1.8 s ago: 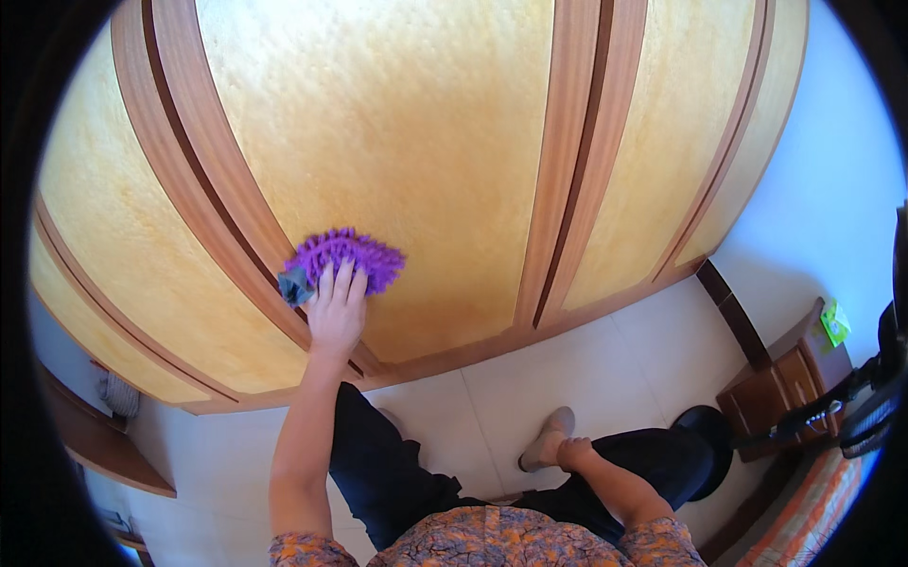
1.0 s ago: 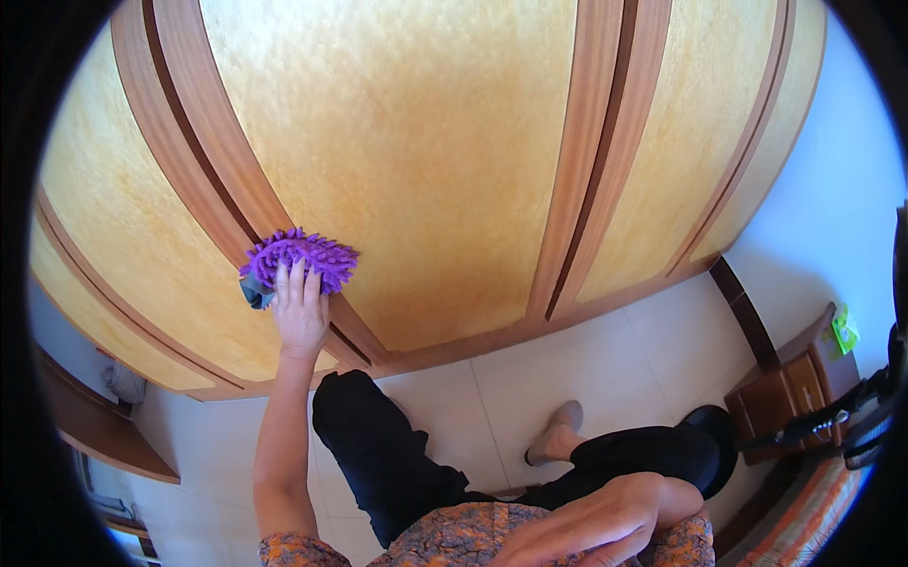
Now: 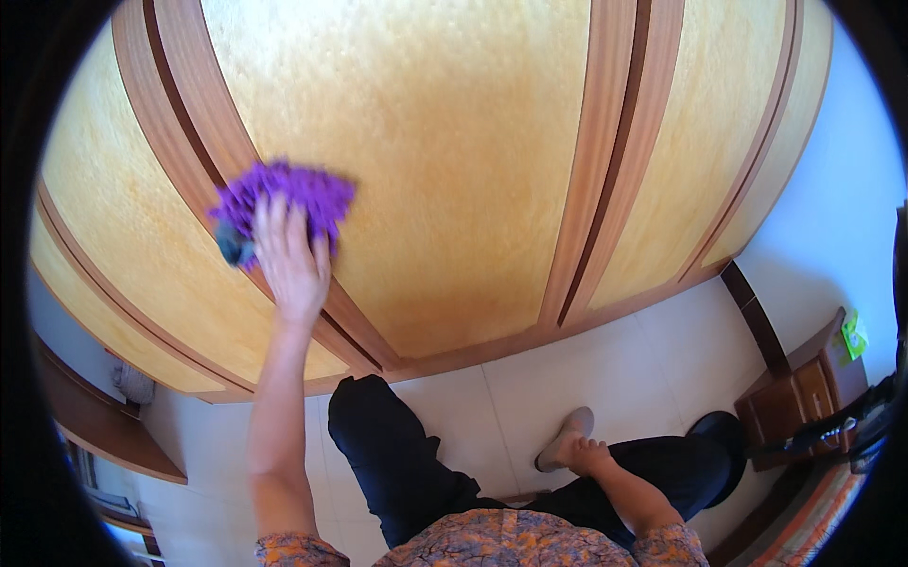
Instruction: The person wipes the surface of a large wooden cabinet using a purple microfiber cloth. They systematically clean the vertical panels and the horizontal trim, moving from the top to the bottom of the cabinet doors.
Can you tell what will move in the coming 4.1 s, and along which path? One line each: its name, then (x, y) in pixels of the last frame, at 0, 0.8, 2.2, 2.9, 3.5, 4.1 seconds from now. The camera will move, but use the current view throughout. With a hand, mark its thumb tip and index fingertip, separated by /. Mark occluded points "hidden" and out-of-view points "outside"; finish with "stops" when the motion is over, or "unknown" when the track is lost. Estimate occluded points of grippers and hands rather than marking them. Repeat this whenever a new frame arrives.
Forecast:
purple microfiber cloth: (281, 210) (329, 141) (316, 86) (225, 100) (368, 187) (598, 104)
left hand: (313, 231)/(298, 200) (371, 163)/(352, 123) (361, 111)/(347, 62) (266, 107)/(241, 68) (405, 221)/(404, 184) (605, 140)/(626, 115)
right hand: (569, 462)/(577, 443) (573, 456)/(577, 438) (566, 462)/(566, 447) (558, 460)/(552, 438) (567, 466)/(558, 447) (597, 405)/(583, 390)

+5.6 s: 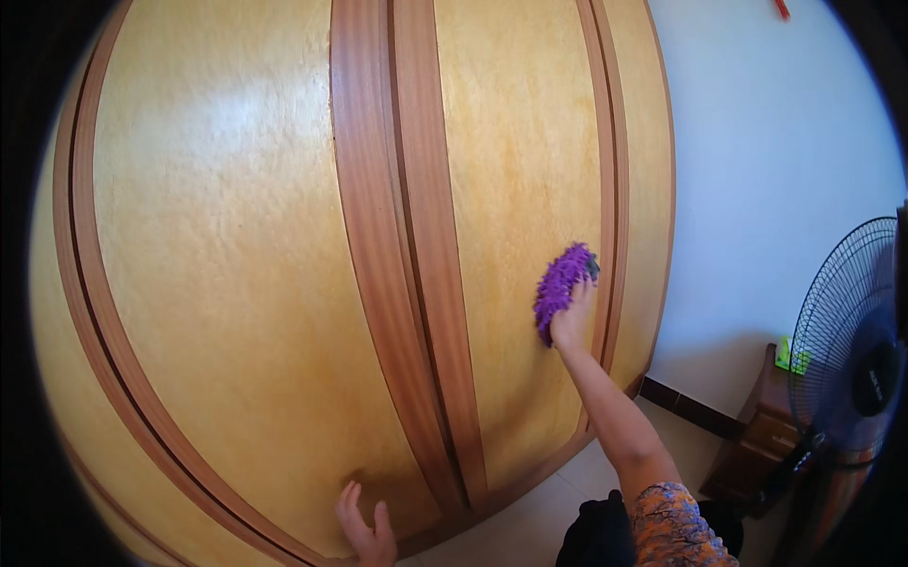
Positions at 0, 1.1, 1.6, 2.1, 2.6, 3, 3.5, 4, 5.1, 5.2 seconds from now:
purple microfiber cloth: (566, 291) (417, 266) (327, 220) (338, 215) (354, 315) (307, 361) (404, 265) (437, 371) (545, 334) (555, 377)
left hand: (383, 502)/(357, 484) (389, 518)/(373, 505) (423, 522)/(410, 511) (420, 520)/(409, 509) (425, 520)/(413, 508) (432, 521)/(420, 510) (434, 530)/(424, 517) (448, 531)/(439, 518) (401, 511)/(386, 485) (383, 502)/(360, 475)
right hand: (552, 289)/(569, 264) (413, 278)/(417, 235) (309, 241)/(308, 192) (323, 236)/(321, 193) (354, 330)/(332, 301) (311, 378)/(285, 357) (415, 280)/(409, 245) (442, 387)/(437, 355) (538, 337)/(558, 316) (550, 376)/(566, 365)

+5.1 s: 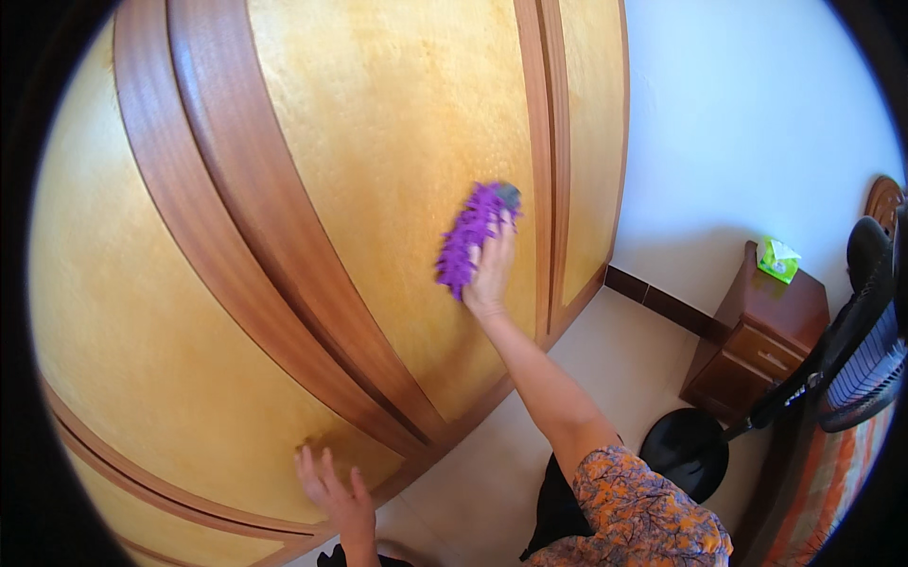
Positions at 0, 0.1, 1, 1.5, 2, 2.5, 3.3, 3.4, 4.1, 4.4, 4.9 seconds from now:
purple microfiber cloth: (477, 237) (502, 284) (490, 377) (451, 331) (519, 357) (446, 419) (426, 453) (428, 453) (437, 440) (431, 399) (382, 433)
left hand: (352, 475)/(327, 452) (331, 470)/(297, 448) (323, 466)/(286, 442) (321, 469)/(282, 450) (322, 478)/(288, 458) (334, 475)/(300, 454) (309, 485)/(276, 470) (310, 486)/(277, 471) (318, 491)/(292, 472) (310, 491)/(279, 474) (319, 486)/(284, 471)
right hand: (469, 241)/(491, 212) (495, 283)/(515, 268) (495, 368)/(498, 366) (438, 344)/(466, 315) (517, 354)/(526, 352) (450, 398)/(432, 402) (432, 435)/(420, 434) (433, 437)/(420, 436) (440, 425)/(433, 424) (429, 405)/(434, 386) (382, 430)/(388, 405)

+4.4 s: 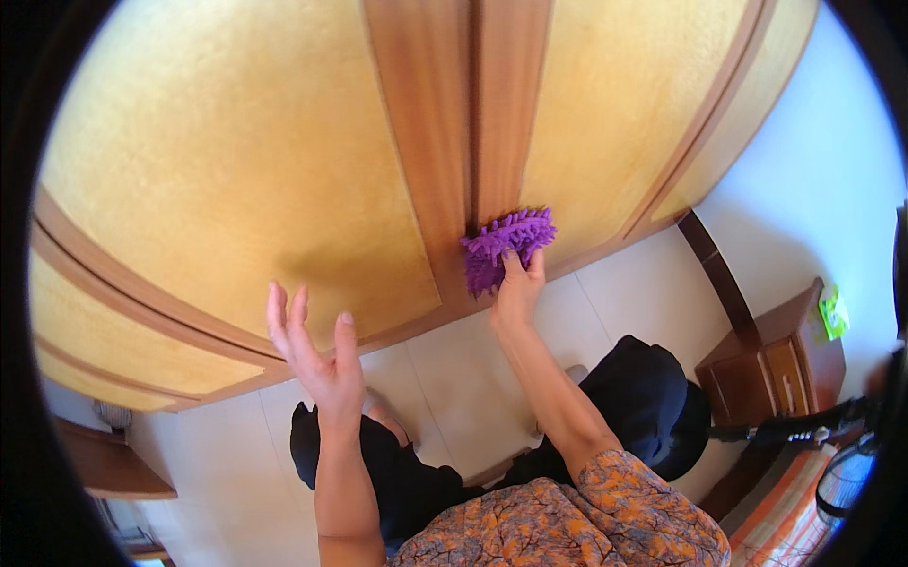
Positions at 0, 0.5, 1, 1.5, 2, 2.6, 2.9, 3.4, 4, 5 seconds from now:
purple microfiber cloth: (508, 248) (442, 267) (412, 251) (354, 186) (357, 63) (332, 175) (335, 189) (257, 2) hidden outside
left hand: (338, 318)/(305, 286) (352, 313)/(313, 283) (350, 309)/(316, 273) (354, 306)/(325, 266) unknown
right hand: (504, 254)/(516, 235) (445, 263)/(463, 236) (427, 256)/(406, 244) (369, 198)/(341, 183) (380, 104)/(336, 60) (383, 211)/(344, 186) (445, 239)/(409, 205) (465, 271)/(451, 251) (482, 273)/(474, 257) (486, 288)/(479, 273)

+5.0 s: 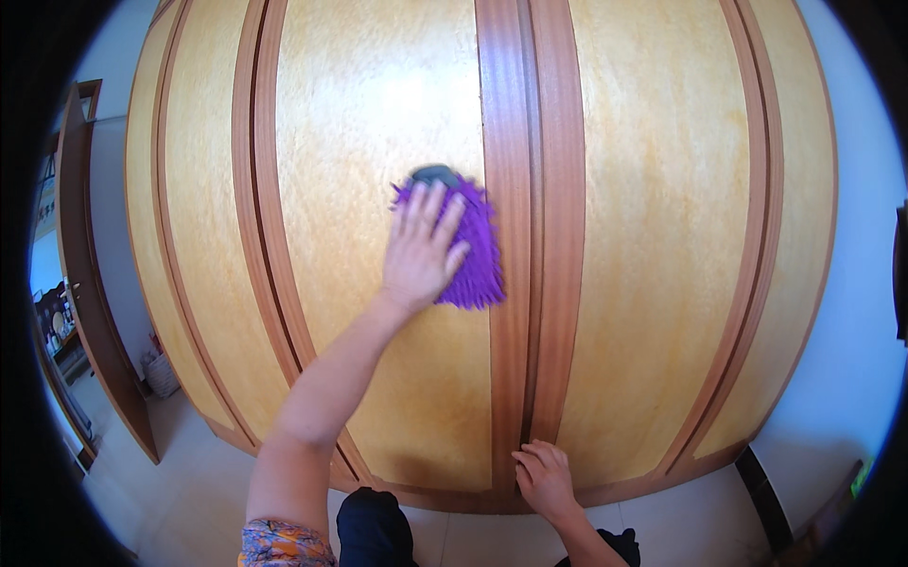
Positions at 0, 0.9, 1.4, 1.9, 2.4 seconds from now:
purple microfiber cloth: (448, 237) (459, 147) (393, 264) (464, 326) (519, 243)
left hand: (464, 241)/(457, 195) (487, 145)/(464, 107) (412, 267)/(395, 225) (486, 341)/(481, 299) (545, 247)/(541, 205)
right hand: (519, 466)/(517, 455) (523, 469)/(522, 457) (526, 477)/(524, 465) (509, 480)/(506, 468) (507, 481)/(505, 466)

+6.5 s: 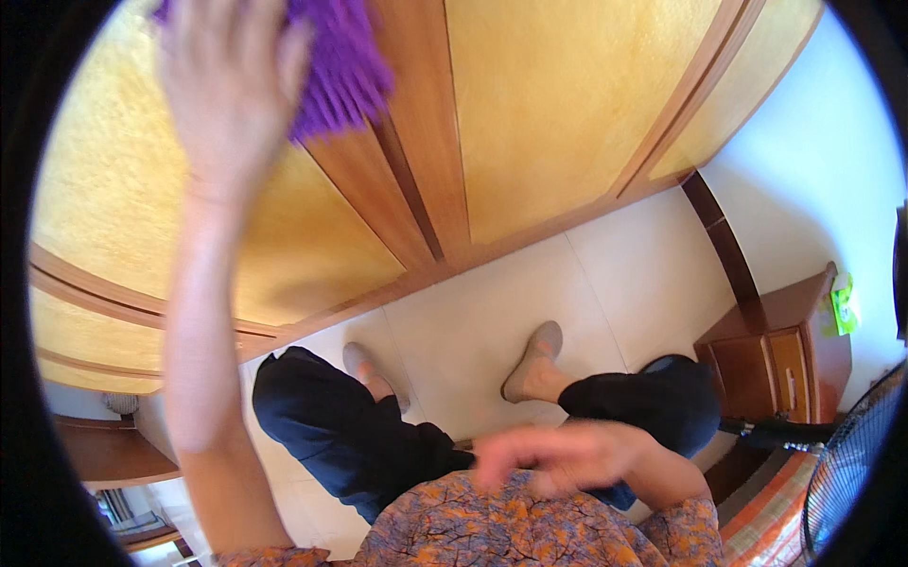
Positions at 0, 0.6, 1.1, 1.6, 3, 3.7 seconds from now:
purple microfiber cloth: (291, 50) (239, 19) (310, 157) (303, 100) hidden hidden

